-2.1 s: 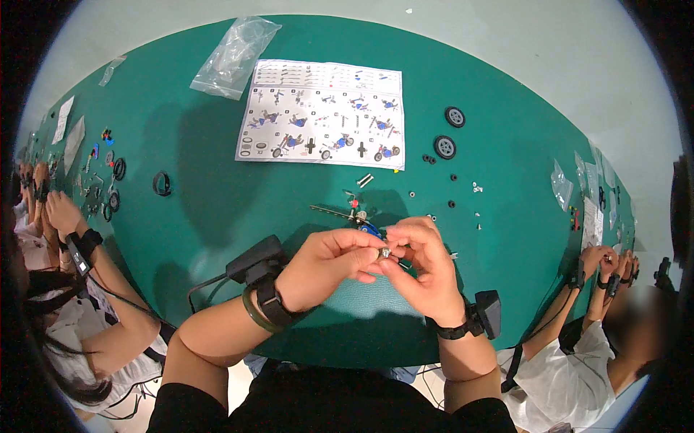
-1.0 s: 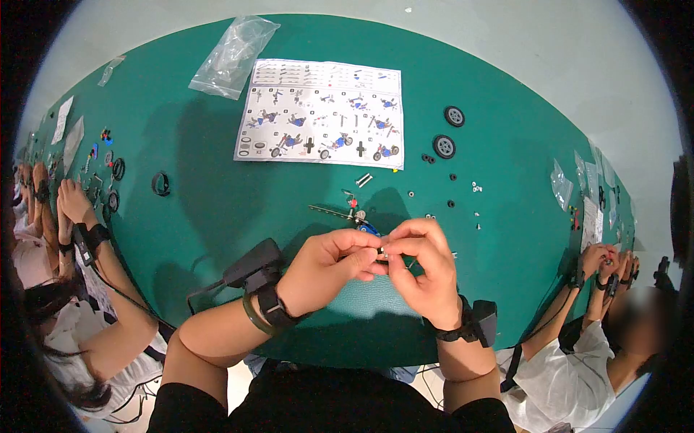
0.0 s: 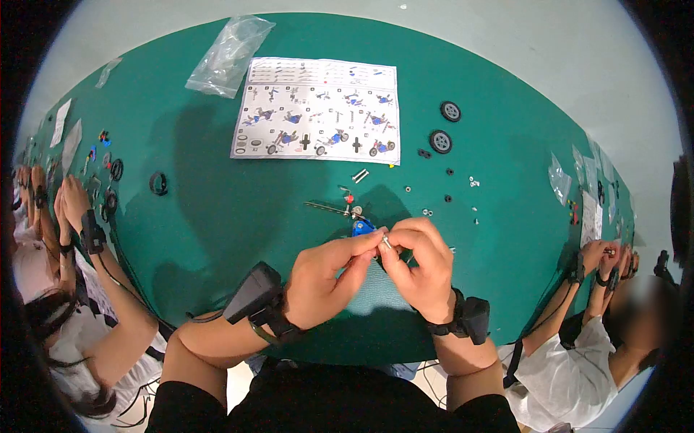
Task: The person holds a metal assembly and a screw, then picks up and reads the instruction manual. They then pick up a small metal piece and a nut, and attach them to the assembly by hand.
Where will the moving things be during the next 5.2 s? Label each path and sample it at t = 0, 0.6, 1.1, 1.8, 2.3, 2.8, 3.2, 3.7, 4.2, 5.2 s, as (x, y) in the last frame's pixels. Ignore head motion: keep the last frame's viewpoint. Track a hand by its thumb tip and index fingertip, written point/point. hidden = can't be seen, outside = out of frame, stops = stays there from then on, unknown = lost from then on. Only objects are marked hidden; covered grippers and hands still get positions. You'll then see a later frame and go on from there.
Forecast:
blue and metal toy motorcycle assembly: (363, 227) (371, 238) (370, 237) (379, 242) (381, 241) (385, 240) stops
thin metal strip with bracket and screw: (383, 241) (350, 206) (344, 200) (353, 224) (358, 235) (361, 237) (362, 227) (362, 219) (364, 216) (368, 218)
left hand: (365, 261)/(379, 232) (338, 216)/(350, 200) (337, 209)/(345, 196) (347, 231)/(354, 219) (356, 248)/(350, 233) (362, 247)/(353, 237) (358, 234)/(353, 231) (354, 229)/(350, 227) (359, 226)/(358, 224) (363, 231)/(358, 229)
right hand: (382, 247)/(390, 240) (371, 265)/(383, 228) (369, 257)/(382, 224) (377, 257)/(382, 240) (381, 255)/(385, 239) (383, 253)/(388, 239) (385, 248)/(393, 234) (383, 248)/(392, 235) (392, 240)/(396, 230) (386, 246)/(393, 236)

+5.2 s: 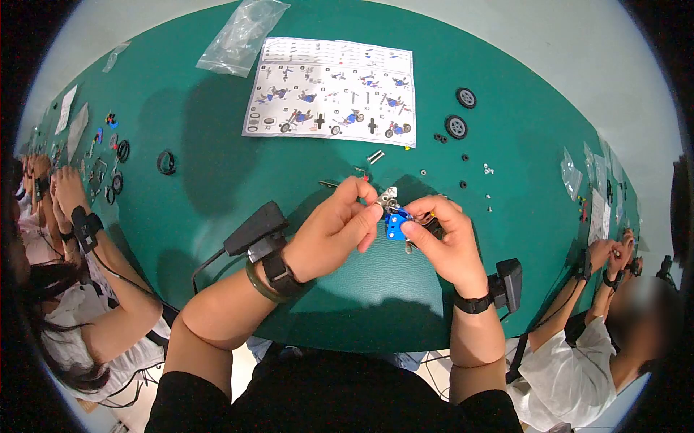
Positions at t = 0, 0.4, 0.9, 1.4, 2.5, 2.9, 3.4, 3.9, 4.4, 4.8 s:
thin metal strip with bracket and screw: (384, 198) (378, 203) (377, 209) (375, 213) (379, 208) (376, 208) (379, 207) (381, 207) (383, 206) (382, 199)

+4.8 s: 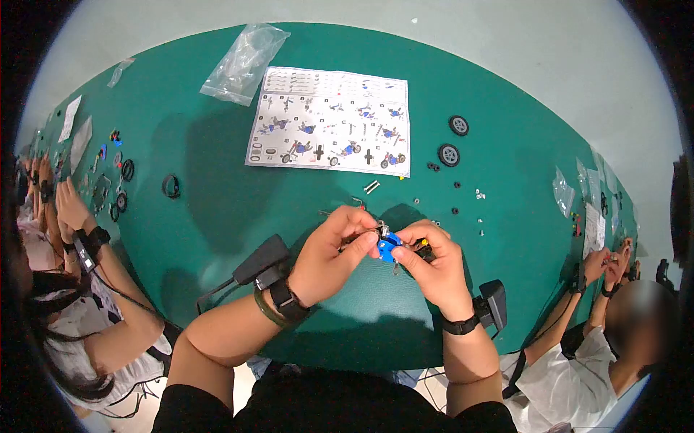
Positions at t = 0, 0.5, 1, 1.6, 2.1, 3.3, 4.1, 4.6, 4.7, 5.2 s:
blue and metal toy motorcycle assembly: (395, 247) (391, 248) (384, 256) stops
thin metal strip with bracket and screw: (377, 228) (376, 229) (381, 239) stops
small silver nut: hidden hidden hidden (475, 195) (475, 195) (477, 193) hidden hidden hidden (386, 237)
left hand: (375, 240)/(374, 228) (373, 241)/(374, 229) (378, 247)/(380, 237) (381, 250)/(385, 236) (381, 251)/(383, 241) (380, 251)/(381, 242) (376, 246)/(379, 237) stops
right hand: (391, 253)/(399, 241) (384, 257)/(395, 242) (390, 254)/(401, 241) (394, 250)/(399, 239) (392, 253)/(398, 240) (481, 196)/(483, 194) (479, 212)/(481, 208) (384, 258)/(388, 252) (384, 254)/(390, 249) (385, 247)/(398, 233)

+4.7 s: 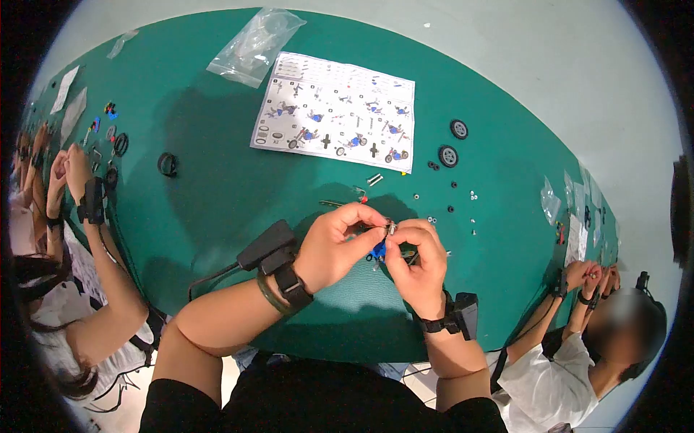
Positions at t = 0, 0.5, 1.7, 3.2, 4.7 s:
thin metal strip with bracket and screw: (388, 227) (390, 228) (387, 226) (392, 230) (401, 240)
small silver nut: hidden (395, 228) (392, 225) (398, 231) (407, 241)
left hand: (380, 233)/(383, 226) (379, 235)/(383, 226) (379, 231)/(380, 224) (381, 239)/(383, 230) (388, 249)/(393, 241)
right hand: (387, 246)/(395, 240) (388, 239)/(403, 225) (388, 239)/(395, 216) (387, 238)/(398, 235) (389, 247)/(407, 238)

